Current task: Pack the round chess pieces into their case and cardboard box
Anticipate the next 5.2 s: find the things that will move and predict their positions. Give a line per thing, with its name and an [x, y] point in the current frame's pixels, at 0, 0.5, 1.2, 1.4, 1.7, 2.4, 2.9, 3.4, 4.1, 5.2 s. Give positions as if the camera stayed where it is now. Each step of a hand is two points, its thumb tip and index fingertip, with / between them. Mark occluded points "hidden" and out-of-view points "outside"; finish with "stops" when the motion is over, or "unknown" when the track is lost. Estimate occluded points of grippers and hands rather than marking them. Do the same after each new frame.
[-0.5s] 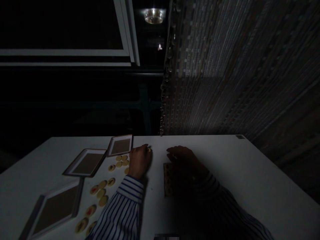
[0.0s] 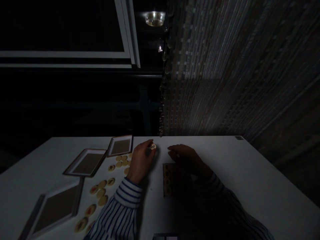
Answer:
round wooden chess piece: [154, 147] [166, 154] [172, 154] stops
left hand: [155, 148]/[153, 140] [167, 156]/[167, 145] [173, 160]/[173, 148] [172, 157]/[172, 150] [172, 157]/[173, 154] [172, 156]/[174, 154] [172, 158]/[173, 154] [170, 156]/[171, 154] [171, 157]/[171, 154] [168, 156]/[171, 155]
right hand: [171, 153]/[168, 149] [177, 155]/[173, 152] [178, 156]/[174, 156] [178, 156]/[174, 155] [177, 156]/[173, 154] [176, 158]/[174, 156] [176, 157]/[173, 155] [176, 157]/[173, 155] [176, 157]/[173, 155] [173, 162]/[170, 156]

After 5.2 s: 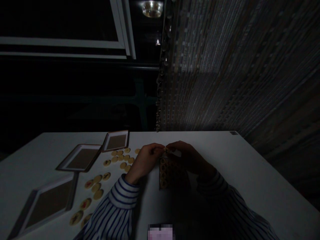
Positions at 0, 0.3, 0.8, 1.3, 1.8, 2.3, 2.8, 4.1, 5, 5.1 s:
round wooden chess piece: [166, 149] [166, 149] [170, 153] hidden hidden hidden hidden hidden hidden hidden
left hand: [164, 150]/[167, 148] [163, 150]/[167, 148] [160, 150]/[163, 149] [159, 156]/[163, 155] [159, 157]/[162, 154] [159, 157]/[162, 153] [158, 157]/[161, 153] [158, 157]/[162, 153] [150, 149]/[152, 143] [148, 148]/[150, 143]
right hand: [169, 156]/[166, 150] [169, 156]/[166, 150] [172, 158]/[168, 154] [173, 161]/[172, 160] [173, 161]/[173, 161] [173, 161]/[173, 161] [173, 161]/[173, 162] [176, 158]/[173, 153] [176, 151]/[172, 147] [176, 151]/[172, 147]

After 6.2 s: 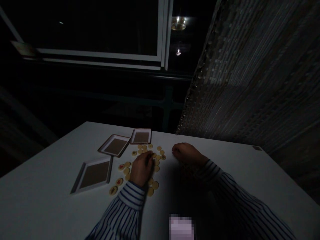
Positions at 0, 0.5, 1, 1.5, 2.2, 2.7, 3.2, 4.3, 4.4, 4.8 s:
round wooden chess piece: hidden hidden hidden [159, 148] [159, 148] [159, 147] [161, 146] [173, 151] [175, 152] [182, 152]
left hand: [152, 158]/[152, 152] [151, 159]/[152, 153] [153, 151]/[154, 145] [155, 149]/[158, 146] [158, 147]/[161, 146] [158, 145]/[160, 145] [160, 145]/[160, 144] [173, 150]/[172, 149] [175, 150]/[174, 149] [181, 152]/[180, 150]
right hand: [175, 153]/[173, 152] [162, 152]/[163, 150] [162, 153]/[163, 150] [162, 146]/[161, 147] [161, 146]/[160, 146] [161, 144]/[160, 146] [165, 144]/[163, 145] [182, 150]/[178, 149] [183, 151]/[180, 150] [188, 153]/[185, 151]

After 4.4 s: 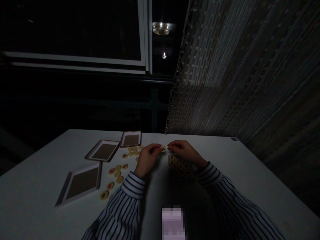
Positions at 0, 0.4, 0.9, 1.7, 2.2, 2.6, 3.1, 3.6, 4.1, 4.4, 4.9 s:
round wooden chess piece: [163, 149] [170, 149] [174, 148] [179, 148] [178, 149] [178, 150] [178, 151] [183, 153] hidden hidden hidden
left hand: [162, 148]/[162, 147] [168, 148]/[168, 147] [173, 148]/[172, 147] [178, 148]/[178, 148] [177, 150]/[178, 150] [175, 150]/[176, 150] [175, 151]/[177, 151] [171, 155]/[171, 152] stops
right hand: [170, 148]/[167, 147] [175, 149]/[172, 147] [178, 149]/[175, 148] [182, 149]/[179, 149] [181, 149]/[178, 148] [181, 155]/[177, 148] [181, 156]/[178, 150] [184, 156]/[181, 151] [186, 158]/[183, 155] stops

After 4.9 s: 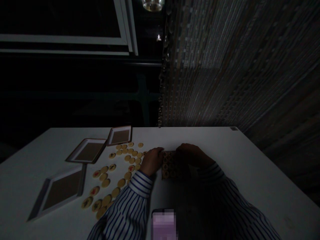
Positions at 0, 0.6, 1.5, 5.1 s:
left hand: [163, 153]/[164, 149] [163, 153]/[165, 149] [164, 153]/[165, 150] [147, 154]/[149, 149]
right hand: [180, 155]/[178, 153] [179, 155]/[178, 154] [176, 155]/[176, 154] [167, 148]/[164, 144]

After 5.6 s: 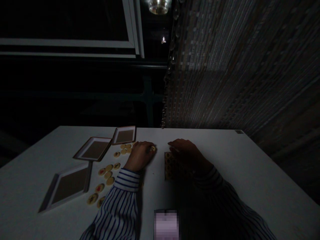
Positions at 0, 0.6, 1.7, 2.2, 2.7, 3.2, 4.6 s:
round wooden chess piece: [154, 149] [159, 147] [176, 151] [177, 150] stops
left hand: [154, 150]/[155, 145] [160, 149]/[161, 144] [176, 158]/[179, 149] [176, 156]/[177, 148] [178, 153]/[177, 149] [178, 151]/[178, 150] [176, 149]/[178, 149]
right hand: [172, 149]/[168, 144] [174, 148]/[171, 143] [182, 156]/[178, 152] [183, 153]/[179, 150] [183, 153]/[179, 150] [182, 156]/[178, 151] [182, 156]/[178, 150]

